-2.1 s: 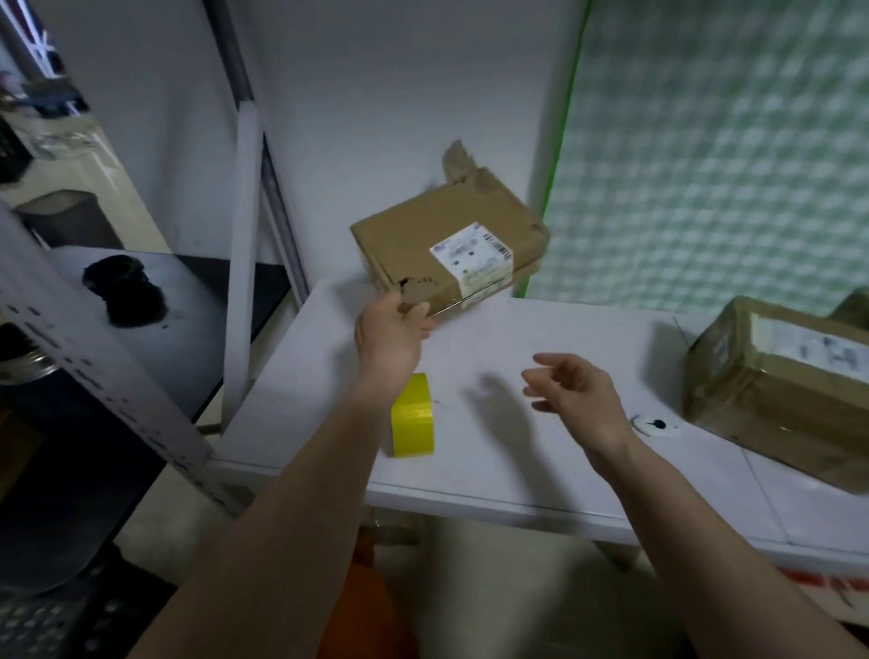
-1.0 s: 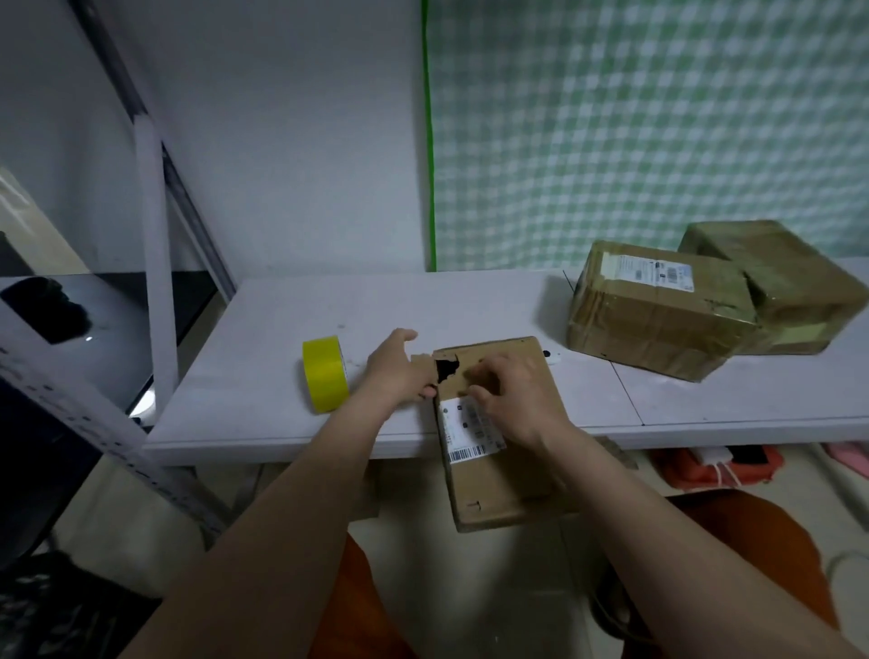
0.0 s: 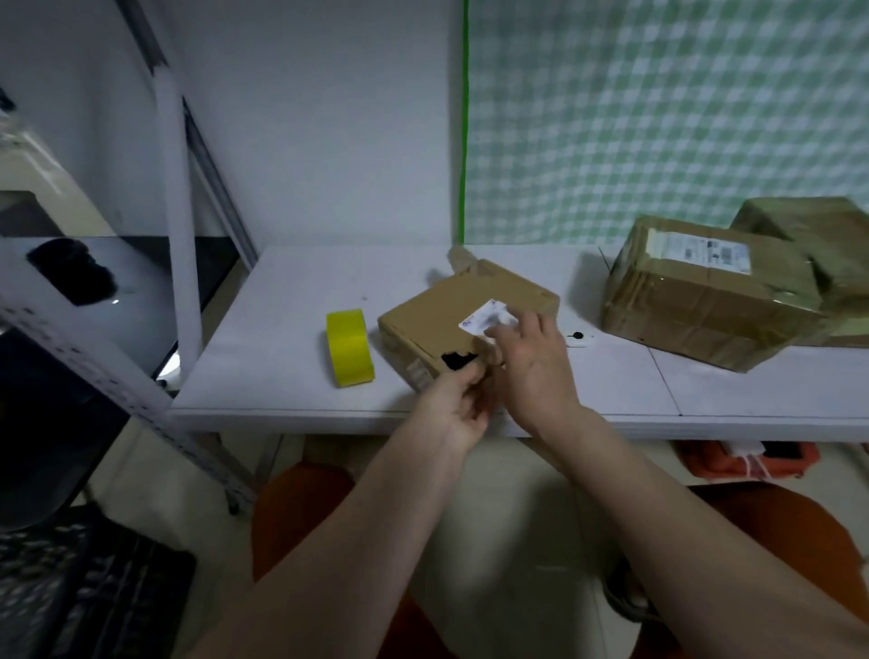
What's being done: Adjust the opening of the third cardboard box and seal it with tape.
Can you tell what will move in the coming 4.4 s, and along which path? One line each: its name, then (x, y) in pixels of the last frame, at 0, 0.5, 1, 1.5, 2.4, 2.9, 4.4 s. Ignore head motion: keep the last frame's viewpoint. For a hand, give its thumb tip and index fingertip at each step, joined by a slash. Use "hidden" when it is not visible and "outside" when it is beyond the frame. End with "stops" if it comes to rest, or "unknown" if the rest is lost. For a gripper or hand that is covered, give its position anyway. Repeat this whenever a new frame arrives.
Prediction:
small torn cardboard box: (464, 330) (488, 342) (450, 349) (458, 348) (459, 349) (459, 347) (477, 342)
left hand: (491, 368)/(495, 365) (469, 362)/(463, 354) (490, 372)/(486, 336) (505, 383)/(480, 345) (501, 386)/(487, 355) (482, 382)/(479, 389) (503, 375)/(503, 377)
right hand: (503, 357)/(494, 326) (489, 359)/(502, 367) (521, 381)/(528, 390) (527, 365)/(535, 359) (531, 393)/(500, 379) (527, 378)/(519, 370) (542, 365)/(544, 382)

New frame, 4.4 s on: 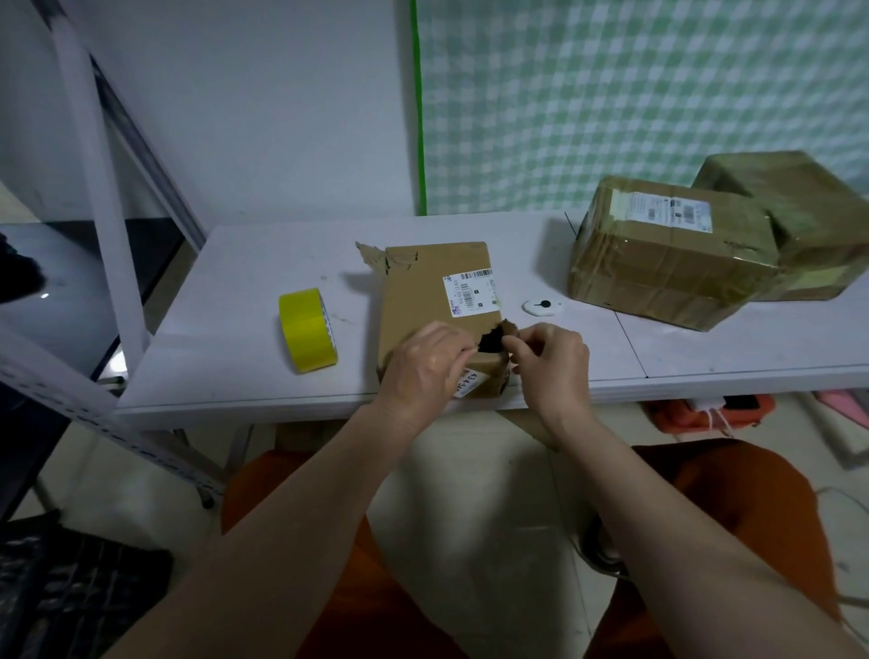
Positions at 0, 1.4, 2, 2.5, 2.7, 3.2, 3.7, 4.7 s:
left hand: (469, 349)/(469, 352) (458, 345)/(461, 350) (470, 358)/(470, 361) (472, 374)/(485, 349) (472, 369)/(491, 354) (435, 348)/(443, 324) (315, 374)/(275, 345) (335, 387)/(305, 351)
right hand: (508, 336)/(511, 354) (506, 357)/(494, 354) (503, 352)/(501, 353) (510, 375)/(502, 358) (508, 370)/(506, 366) (479, 333)/(477, 331) (312, 334)/(328, 309) (282, 349)/(290, 348)

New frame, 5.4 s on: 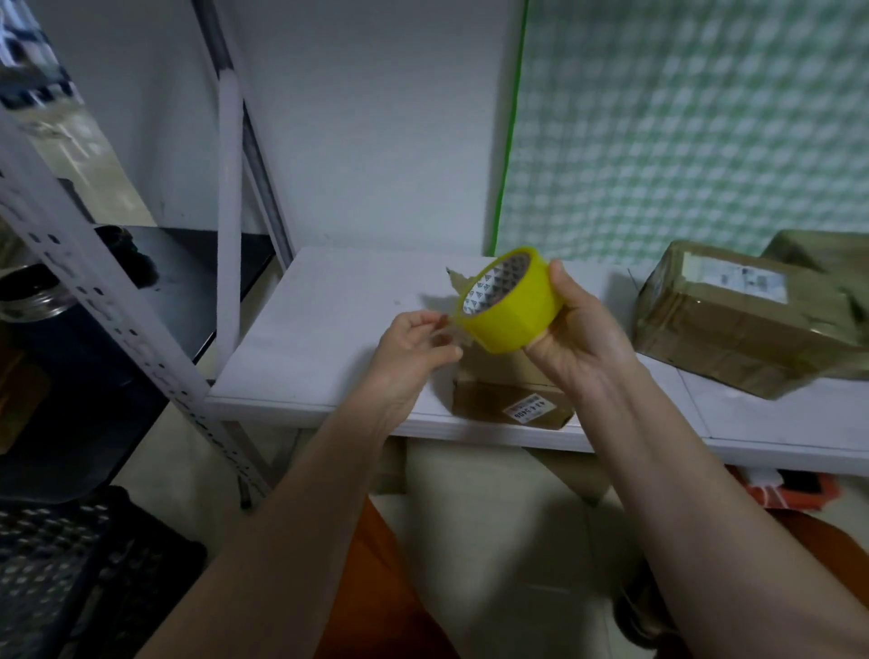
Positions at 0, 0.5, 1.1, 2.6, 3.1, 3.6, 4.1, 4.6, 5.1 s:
small torn cardboard box: (513, 370) (513, 370) (513, 370) (513, 370) (521, 351) (518, 349) (503, 347) stops
yellow tape roll: (506, 300) (586, 316) (652, 337) (647, 361) (637, 365) (625, 376) (608, 373) stops
left hand: (456, 359)/(445, 320) (533, 350)/(535, 334) (572, 341)/(597, 349) (504, 355)/(524, 355) (514, 350)/(523, 365) (519, 350)/(519, 362) (493, 356)/(457, 334) (551, 408)/(539, 344) (577, 436)/(559, 349)
right hand: (541, 263)/(499, 268) (639, 285)/(594, 282) (681, 331)/(718, 304) (682, 385)/(679, 350) (673, 385)/(668, 357) (660, 390)/(654, 366) (645, 389)/(639, 361) stops

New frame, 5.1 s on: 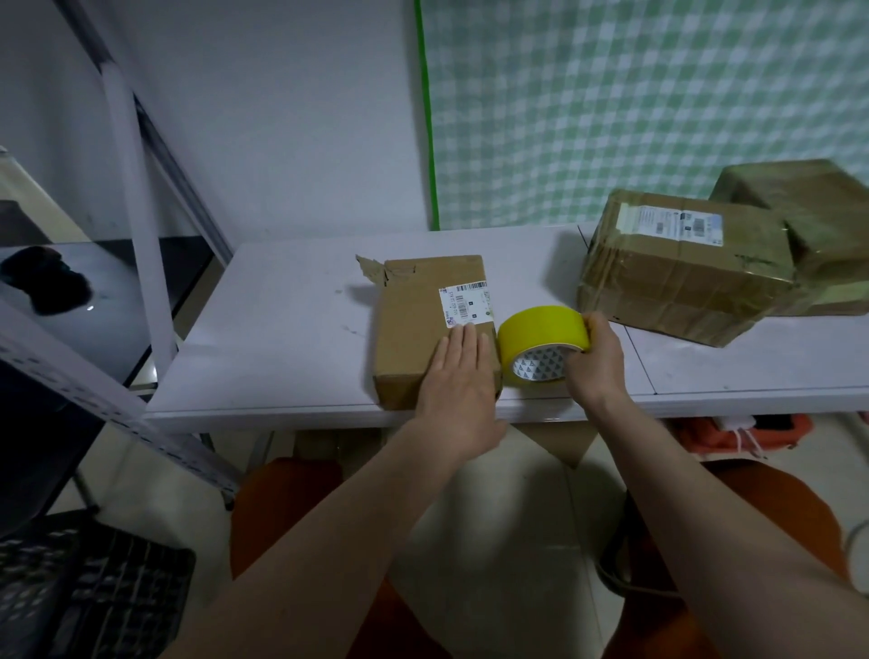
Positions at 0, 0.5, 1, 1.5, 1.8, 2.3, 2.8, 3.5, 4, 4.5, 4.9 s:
small torn cardboard box: (436, 330) (436, 331) (437, 329) (415, 316) (426, 286) (426, 319) (431, 316) (429, 314) (408, 315) (443, 318) (449, 326)
yellow tape roll: (543, 345) (543, 349) (544, 351) (525, 322) (481, 236) (511, 261) (514, 263) (541, 298) (509, 305) (450, 329) (520, 310)
left hand: (513, 410)/(486, 323) (462, 422)/(471, 364) (505, 381)/(467, 318) (464, 355)/(426, 306) (480, 316)/(429, 264) (461, 333)/(431, 287) (495, 336)/(451, 264) (491, 338)/(436, 259) (464, 335)/(416, 271) (457, 374)/(413, 316) (462, 381)/(418, 317)
right hand: (576, 354)/(570, 330) (575, 356)/(567, 331) (573, 356)/(565, 331) (494, 345)/(493, 340) (497, 258)/(488, 261) (538, 261)/(523, 269) (510, 283)/(506, 281) (530, 314)/(531, 318) (480, 330)/(472, 336) (471, 323)/(487, 330) (552, 309)/(555, 316)

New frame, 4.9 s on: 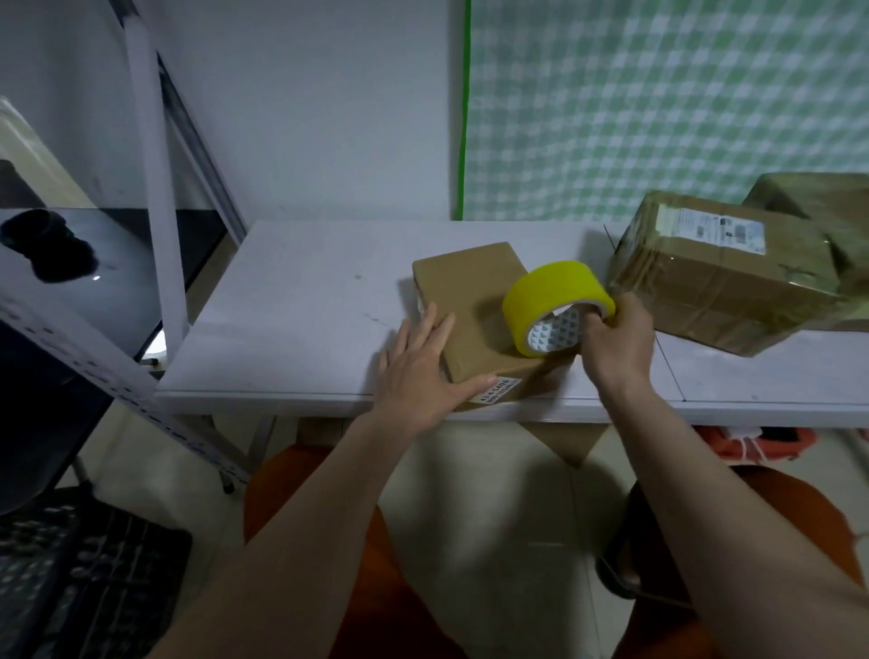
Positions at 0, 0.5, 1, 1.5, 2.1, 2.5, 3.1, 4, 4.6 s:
small torn cardboard box: (489, 321) (487, 319) (495, 319) (495, 313) (478, 287) (469, 307) (478, 304) (456, 306) (484, 311)
yellow tape roll: (558, 308) (556, 309) (610, 324) (606, 325) (581, 257) (504, 261) (568, 256) (555, 298) (489, 323)
left hand: (496, 378)/(450, 308) (521, 375)/(445, 293) (521, 376)/(465, 291) (551, 370)/(498, 291) (531, 340)/(482, 267) (521, 336)/(463, 267) (554, 329)/(485, 238) (512, 329)/(449, 253) (500, 379)/(429, 309)
right hand: (593, 309)/(594, 316) (576, 305)/(582, 312) (637, 324)/(636, 325) (592, 334)/(587, 338) (573, 282)/(572, 277) (533, 267)/(528, 276) (552, 280)/(554, 279) (531, 316)/(517, 332) (509, 324)/(523, 324)

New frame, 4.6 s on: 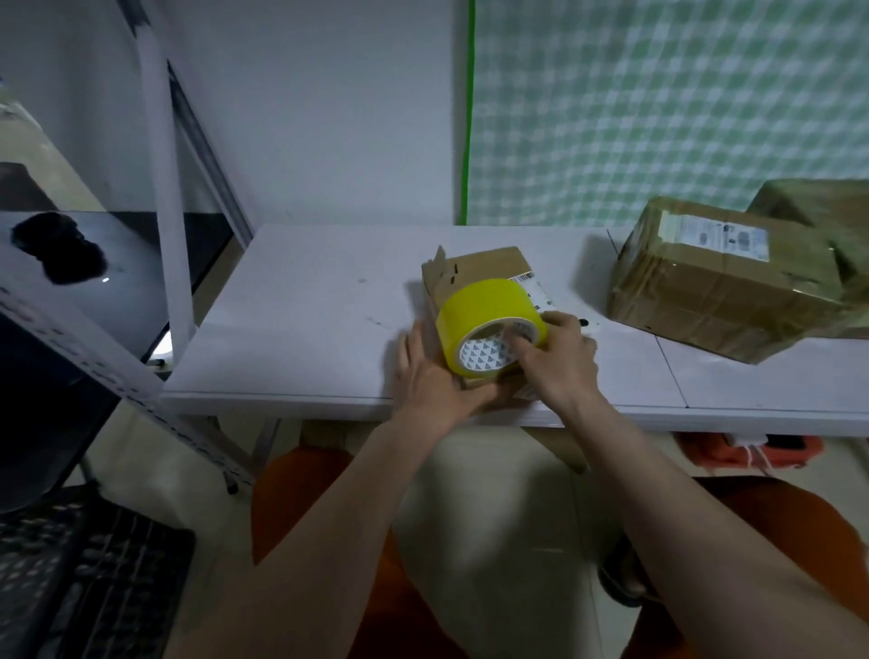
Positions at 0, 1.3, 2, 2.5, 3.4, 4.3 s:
small torn cardboard box: (486, 315) (503, 313) (501, 307) (484, 303) (459, 285) (461, 278)
yellow tape roll: (490, 327) (603, 298) (628, 301) (591, 329) (566, 327) (550, 334)
left hand: (501, 383)/(431, 313) (536, 372)/(479, 284) (558, 358)/(496, 278) (521, 358)/(504, 290) (486, 337)/(472, 273) (532, 348)/(495, 271)
right hand: (511, 328)/(524, 328) (632, 300)/(632, 302) (638, 308)/(628, 295) (608, 324)/(607, 323) (595, 340)/(583, 285) (577, 319)/(567, 314)

